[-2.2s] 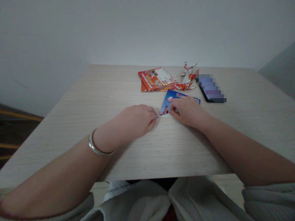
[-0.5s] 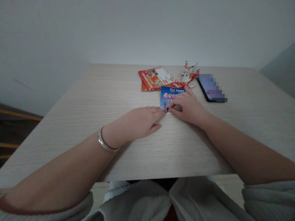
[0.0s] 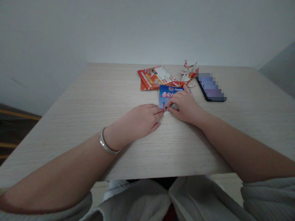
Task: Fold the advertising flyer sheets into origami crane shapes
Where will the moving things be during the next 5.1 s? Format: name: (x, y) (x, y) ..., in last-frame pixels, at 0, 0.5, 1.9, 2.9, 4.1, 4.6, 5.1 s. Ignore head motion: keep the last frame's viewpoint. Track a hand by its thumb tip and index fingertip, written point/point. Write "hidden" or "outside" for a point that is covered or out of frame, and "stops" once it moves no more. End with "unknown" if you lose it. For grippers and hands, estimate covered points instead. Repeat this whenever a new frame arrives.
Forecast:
left hand: (160, 123)/(164, 115) (161, 122)/(162, 116) (158, 122)/(161, 119) (167, 126)/(170, 113) (166, 129)/(170, 111) (165, 129)/(171, 113) (159, 126)/(163, 118)
right hand: (168, 108)/(168, 109) (167, 107)/(167, 109) (169, 108)/(170, 109) (176, 104)/(178, 93) (174, 103)/(178, 99) (176, 105)/(179, 100) (185, 104)/(180, 100)

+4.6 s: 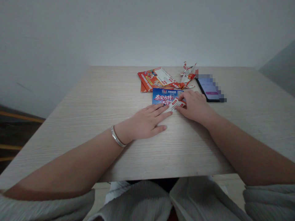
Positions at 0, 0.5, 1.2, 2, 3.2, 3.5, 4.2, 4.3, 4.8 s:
left hand: (165, 129)/(171, 114) (159, 126)/(163, 119) (158, 119)/(157, 119) (161, 112)/(156, 114) (152, 110)/(152, 112) (153, 111)/(153, 112) (153, 111)/(153, 113) (152, 111)/(152, 113) (145, 111)/(145, 114)
right hand: (176, 106)/(178, 101) (185, 105)/(180, 101) (176, 110)/(170, 109) (170, 110)/(169, 112) (174, 105)/(172, 106) (169, 110)/(167, 110) (173, 111)/(170, 112) (176, 111)/(173, 111) (182, 111)/(179, 113)

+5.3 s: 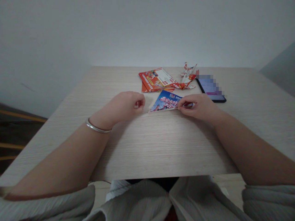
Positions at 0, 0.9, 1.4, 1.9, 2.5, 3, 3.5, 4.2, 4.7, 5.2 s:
blue flyer sheet with a red and white back: (168, 102) (163, 101) (158, 99) (156, 98) (150, 106) (151, 105) (153, 105) (152, 105) (152, 105) (151, 103)
left hand: (139, 107)/(140, 109) (150, 112)/(155, 111) (149, 111)/(150, 113) (149, 112)/(150, 111) (155, 118)/(160, 111) (155, 121)/(156, 112) (154, 112)/(151, 118) (146, 105)/(146, 105) (144, 105)/(144, 105) (152, 112)/(154, 109)
right hand: (179, 109)/(178, 111) (163, 121)/(154, 118) (170, 118)/(160, 117) (171, 123)/(160, 125) (172, 111)/(168, 106) (171, 112)/(164, 112) (172, 114)/(168, 114) (168, 113)/(161, 112) (169, 112)/(159, 110) (167, 111)/(160, 111)

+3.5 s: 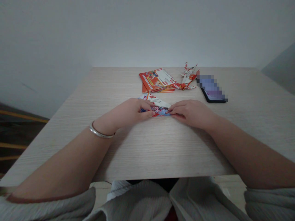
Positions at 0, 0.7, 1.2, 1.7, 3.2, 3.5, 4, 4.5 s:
blue flyer sheet with a red and white back: (154, 106) (153, 106) (153, 106) (152, 104) (149, 103) stops
left hand: (155, 113)/(152, 119) (147, 106)/(147, 105) (145, 106)/(145, 106) (153, 113)/(155, 109) (161, 126)/(163, 110) (161, 126)/(162, 109) (161, 127)/(164, 111) (161, 127)/(164, 111)
right hand: (173, 114)/(169, 115) (169, 114)/(162, 113) (170, 113)/(160, 111) (168, 112)/(161, 112) (174, 111)/(170, 114) (174, 111)/(168, 113) (176, 110)/(171, 111) (178, 111)/(174, 112)

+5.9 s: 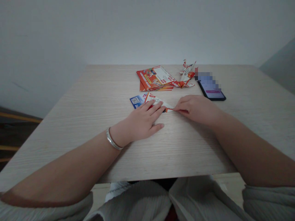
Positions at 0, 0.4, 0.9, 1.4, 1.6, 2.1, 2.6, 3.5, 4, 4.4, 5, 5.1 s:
blue flyer sheet with a red and white back: (150, 103) (150, 102) (150, 102) (150, 102) (151, 102) (152, 101) (154, 101) (154, 101) (154, 100) (156, 101) stops
left hand: (164, 127)/(164, 108) (165, 127)/(166, 109) (164, 126)/(166, 110) (164, 126)/(166, 110) (164, 126)/(167, 109) (165, 128)/(163, 111) (167, 129)/(165, 110) (166, 121)/(169, 111) (166, 120)/(169, 112) (159, 112)/(154, 116) (151, 108)/(140, 107) (151, 106)/(145, 101)
right hand: (178, 110)/(173, 113) (179, 110)/(173, 111) (182, 111)/(177, 113) (184, 105)/(177, 106) (178, 112)/(172, 114) (175, 114)/(170, 114) (174, 115)/(170, 115) (182, 112)/(182, 115) (177, 113)/(172, 114) (179, 112)/(173, 114) (180, 112)/(176, 114) (180, 111)/(177, 113)

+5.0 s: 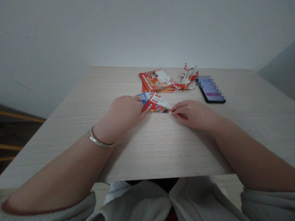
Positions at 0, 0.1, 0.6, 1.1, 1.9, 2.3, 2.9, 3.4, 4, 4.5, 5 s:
blue flyer sheet with a red and white back: (154, 103) (155, 103) (157, 102) (158, 103) (175, 103) (169, 99) (169, 96) (150, 94) (169, 97) (168, 97) (165, 110)
left hand: (148, 110)/(138, 109) (148, 108)/(143, 104) (159, 113)/(162, 106) (160, 119)/(162, 116) (168, 105)/(164, 109) (164, 100)/(161, 104) (164, 97)/(162, 101) (171, 100)/(169, 103) (163, 103)/(163, 106) (155, 103)/(154, 106) (156, 99)/(161, 96)
right hand: (176, 115)/(172, 117) (176, 113)/(173, 115) (175, 111)/(171, 111) (177, 110)/(175, 111) (186, 107)/(184, 108) (188, 104)/(186, 104) (187, 98)/(184, 96) (176, 101)/(176, 104) (186, 108)/(187, 111) (195, 109)/(198, 111) (194, 103)/(189, 107)

